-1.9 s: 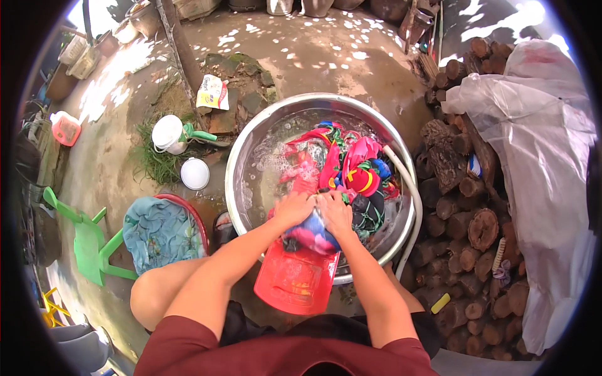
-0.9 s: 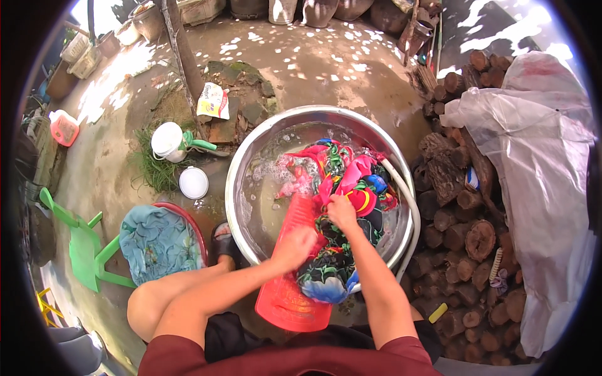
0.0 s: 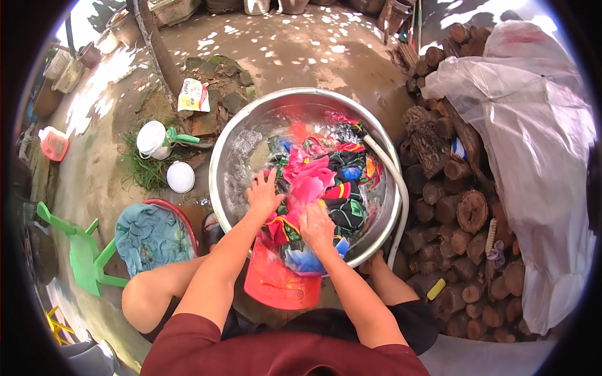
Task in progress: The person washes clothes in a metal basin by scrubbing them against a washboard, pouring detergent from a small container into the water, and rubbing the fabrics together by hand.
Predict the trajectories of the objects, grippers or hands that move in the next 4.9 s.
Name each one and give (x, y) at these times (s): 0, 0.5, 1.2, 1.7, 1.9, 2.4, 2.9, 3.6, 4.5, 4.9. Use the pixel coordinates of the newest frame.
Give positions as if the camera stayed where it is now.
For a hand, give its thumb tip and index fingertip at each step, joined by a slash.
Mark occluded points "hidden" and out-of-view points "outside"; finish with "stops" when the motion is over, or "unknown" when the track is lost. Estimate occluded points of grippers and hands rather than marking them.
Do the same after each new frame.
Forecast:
colorful floral cloth: (316, 193) (310, 200) (315, 195) (325, 197) (330, 215) (315, 198) (314, 190) (319, 187) (325, 198) (316, 205)
left hand: (281, 188)/(271, 174) (332, 247)/(330, 246) (297, 159)/(291, 147) (311, 245)/(302, 219) (316, 235)/(311, 200) (298, 218)/(289, 206) (299, 220)/(289, 214) (303, 212)/(298, 205) (305, 257)/(293, 251) (313, 206)/(309, 192)
right hand: (304, 212)/(308, 211) (306, 216)/(312, 203) (363, 206)/(368, 199) (346, 206)/(343, 203) (381, 199)/(373, 189) (312, 217)/(319, 200) (303, 222)/(310, 225) (309, 217)/(311, 212) (352, 221)/(351, 221) (278, 270)/(273, 255)

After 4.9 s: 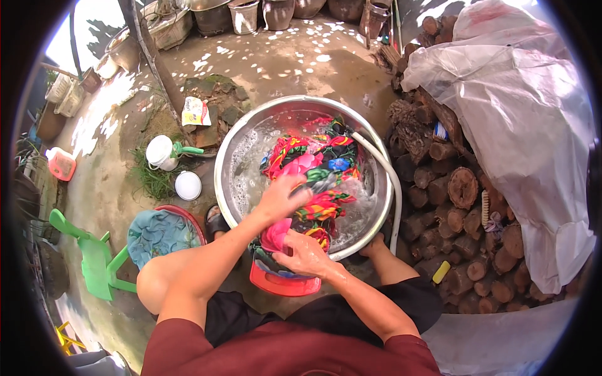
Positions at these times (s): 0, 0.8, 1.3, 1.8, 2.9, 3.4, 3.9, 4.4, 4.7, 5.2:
colorful floral cloth: (309, 193) (304, 192) (295, 181) (300, 189) (296, 202) (296, 197) (294, 201) (290, 207) (300, 218) (295, 218)
left hand: (306, 194)/(302, 184) (296, 196)/(291, 197) (296, 214)/(292, 208) (298, 204)/(294, 211) (293, 181)/(285, 167) (335, 241)/(327, 241) (285, 210)/(283, 207) (275, 172)/(271, 170) (312, 202)/(304, 200) (305, 192)/(302, 188)
right hand: (278, 254)/(273, 240) (334, 200)/(328, 202) (300, 215)/(304, 206) (316, 176)/(322, 169) (304, 203)/(306, 195) (323, 187)/(323, 175) (312, 175)/(314, 178) (306, 205)/(296, 198) (333, 208)/(336, 194) (318, 187)/(324, 181)

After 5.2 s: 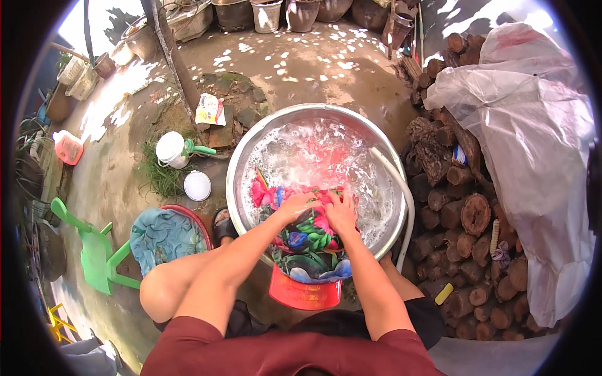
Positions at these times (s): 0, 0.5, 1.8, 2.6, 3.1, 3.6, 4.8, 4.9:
colorful floral cloth: (306, 230) (310, 229) (312, 204) (328, 197) (310, 208) (307, 201) (320, 215) (314, 219)
left hand: (319, 206)/(315, 201) (314, 220)/(311, 202) (324, 226)/(313, 232) (291, 189)/(291, 176) (316, 222)/(315, 218) (309, 206)/(304, 202) (362, 261)/(351, 261) (357, 269)/(348, 267)
right hand: (332, 201)/(339, 196) (324, 202)/(326, 201) (332, 238)/(336, 232) (400, 163)/(391, 159) (340, 236)/(335, 233) (326, 226)/(325, 220) (355, 229)/(337, 230) (339, 229)/(324, 228)

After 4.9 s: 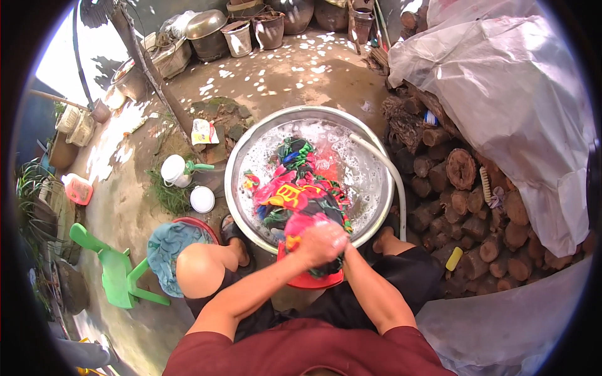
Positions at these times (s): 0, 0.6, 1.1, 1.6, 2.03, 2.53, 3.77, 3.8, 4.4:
colorful floral cloth: (301, 202) (300, 203) (296, 205) (297, 206) (305, 185) (300, 204) (297, 197) (301, 197) (292, 198)
left hand: (346, 238)/(339, 238) (300, 229)/(301, 204) (343, 233)/(341, 229) (262, 191)/(257, 172) (268, 155)/(270, 148) (301, 198)/(298, 194) (294, 153)/(286, 142) (291, 148)/(284, 133) (309, 177)/(308, 172)
right hand: (328, 210)/(315, 211) (325, 210)/(326, 194) (334, 196)/(319, 203) (331, 201)/(338, 192) (332, 152)/(322, 147) (335, 217)/(328, 208) (324, 172)/(326, 174) (327, 171)/(332, 173) (326, 182)/(312, 182)

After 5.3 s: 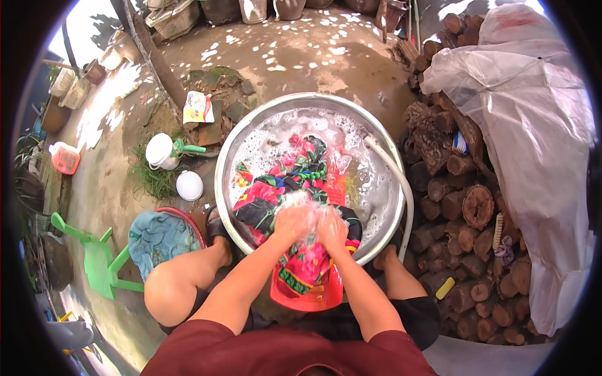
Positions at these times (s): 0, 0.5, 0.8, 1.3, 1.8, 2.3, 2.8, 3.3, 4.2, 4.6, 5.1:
colorful floral cloth: (297, 209) (292, 217) (284, 235) (290, 215) (301, 220) (298, 216) (302, 218) (301, 218) (303, 210) (294, 228) (298, 216)
left hand: (314, 217)/(306, 216) (277, 174)/(284, 181) (345, 239)/(342, 243) (292, 225)/(288, 224) (272, 186)/(270, 185) (309, 241)/(303, 233) (261, 191)/(247, 192) (324, 199)/(320, 200) (299, 231)/(296, 222) (292, 184)/(299, 187) (322, 206)/(317, 204)
right hand: (320, 212)/(325, 211) (339, 213)/(335, 211) (347, 245)/(347, 235) (302, 228)/(307, 228) (308, 242)/(310, 237) (312, 234)/(315, 220) (314, 239)/(316, 223) (323, 226)/(322, 217) (333, 187)/(330, 184) (309, 239)/(301, 228) (318, 207)/(315, 203)

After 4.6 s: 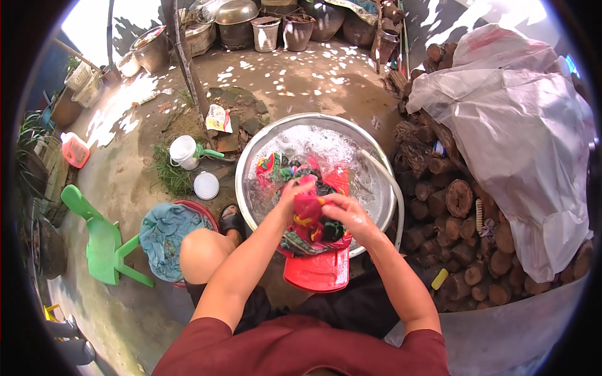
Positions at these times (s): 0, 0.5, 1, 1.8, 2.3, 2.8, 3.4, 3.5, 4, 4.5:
colorful floral cloth: (310, 209) (311, 207) (315, 213) (310, 215) (305, 215) (316, 213) (324, 210) (323, 211) (329, 190) (336, 197)
left hand: (309, 176)/(312, 181) (332, 194)/(327, 194) (316, 187)/(306, 186) (335, 190)/(326, 189) (332, 188)/(322, 189) (297, 168)/(300, 177) (333, 196)/(312, 179) (328, 219)/(320, 193) (308, 150)/(312, 138) (330, 213)/(330, 191)
right hand: (325, 209)/(318, 203) (326, 202)/(323, 200) (319, 211)/(317, 204) (343, 201)/(336, 200) (336, 190)/(324, 193) (362, 176)/(355, 179) (346, 180)/(342, 176) (348, 175)/(345, 168) (374, 167)/(375, 157) (384, 166)/(377, 155)

